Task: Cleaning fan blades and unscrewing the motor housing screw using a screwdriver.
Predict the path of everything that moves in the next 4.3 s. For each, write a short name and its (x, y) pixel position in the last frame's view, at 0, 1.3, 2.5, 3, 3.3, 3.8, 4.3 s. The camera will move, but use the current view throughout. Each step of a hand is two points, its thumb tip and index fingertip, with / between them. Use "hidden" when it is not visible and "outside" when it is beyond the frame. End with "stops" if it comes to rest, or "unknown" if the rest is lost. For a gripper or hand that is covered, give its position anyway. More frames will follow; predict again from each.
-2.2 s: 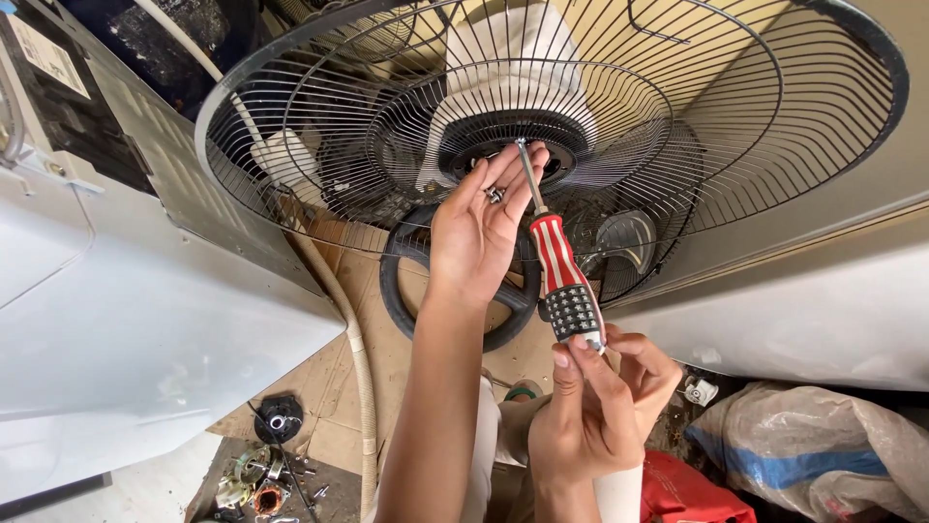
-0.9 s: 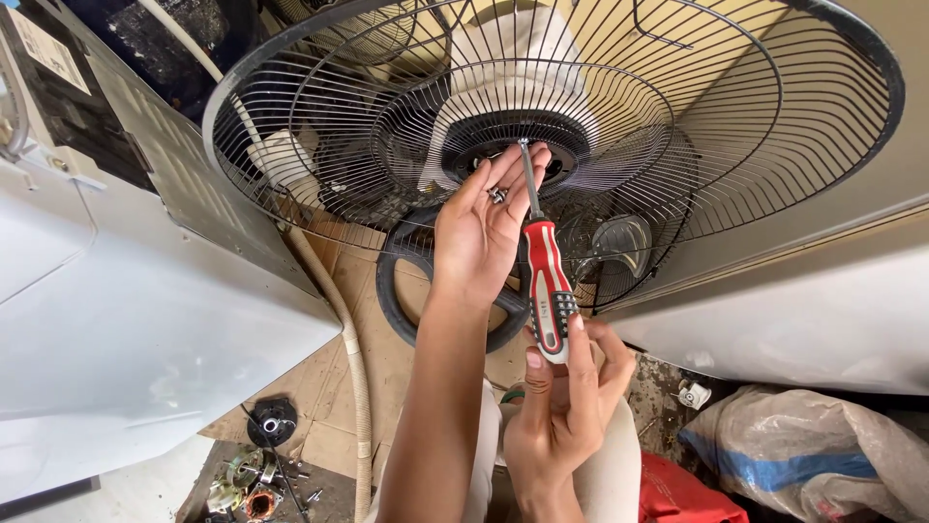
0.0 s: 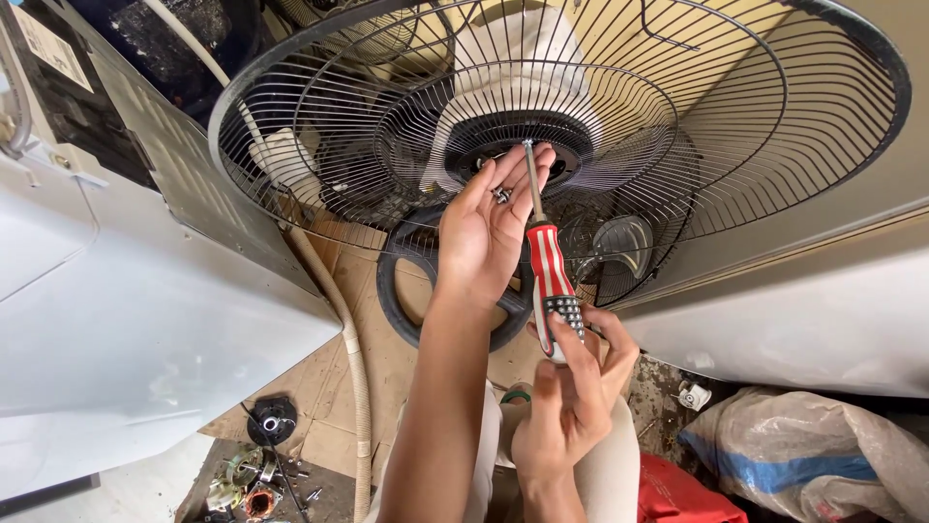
screwdriver with stars-and-stripes handle: (547, 261) (553, 261) (564, 264) (579, 258) (572, 261) (545, 260) (560, 261)
right hand: (547, 347)/(553, 321) (553, 352)/(537, 346) (560, 332)/(578, 318) (593, 337)/(572, 324) (569, 331)/(628, 306) (542, 345)/(555, 315) (553, 316)/(558, 313)

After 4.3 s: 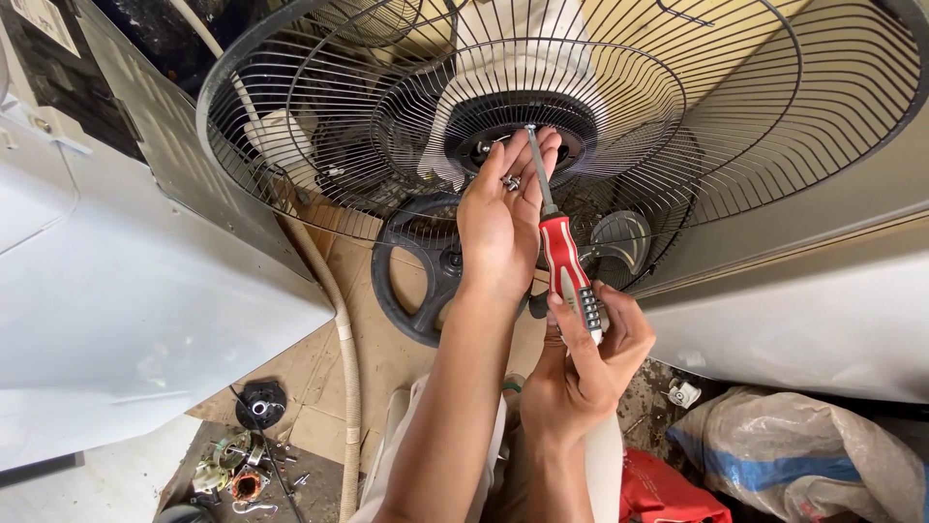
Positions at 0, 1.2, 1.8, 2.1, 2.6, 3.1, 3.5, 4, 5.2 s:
screwdriver with stars-and-stripes handle: (560, 247) (553, 247) (552, 248) (553, 248) (548, 247) (559, 248) (546, 249) (549, 247) (573, 261)
black wire fan grille: (550, 108) (550, 108) (550, 108) (550, 108) (550, 108) (550, 108) (550, 108) (550, 108) (548, 127)
left hand: (496, 148)/(529, 134) (499, 145)/(529, 134) (498, 144)/(528, 134) (499, 144)/(529, 134) (500, 146)/(529, 136) (499, 144)/(530, 134) (501, 147)/(529, 135) (500, 147)/(527, 136) (520, 149)/(532, 143)
right hand: (550, 304)/(556, 299) (551, 315)/(592, 274) (546, 327)/(578, 284) (540, 308)/(585, 279) (540, 317)/(555, 277) (552, 311)/(576, 281) (530, 305)/(570, 280) (546, 312)/(582, 284) (570, 322)/(611, 302)

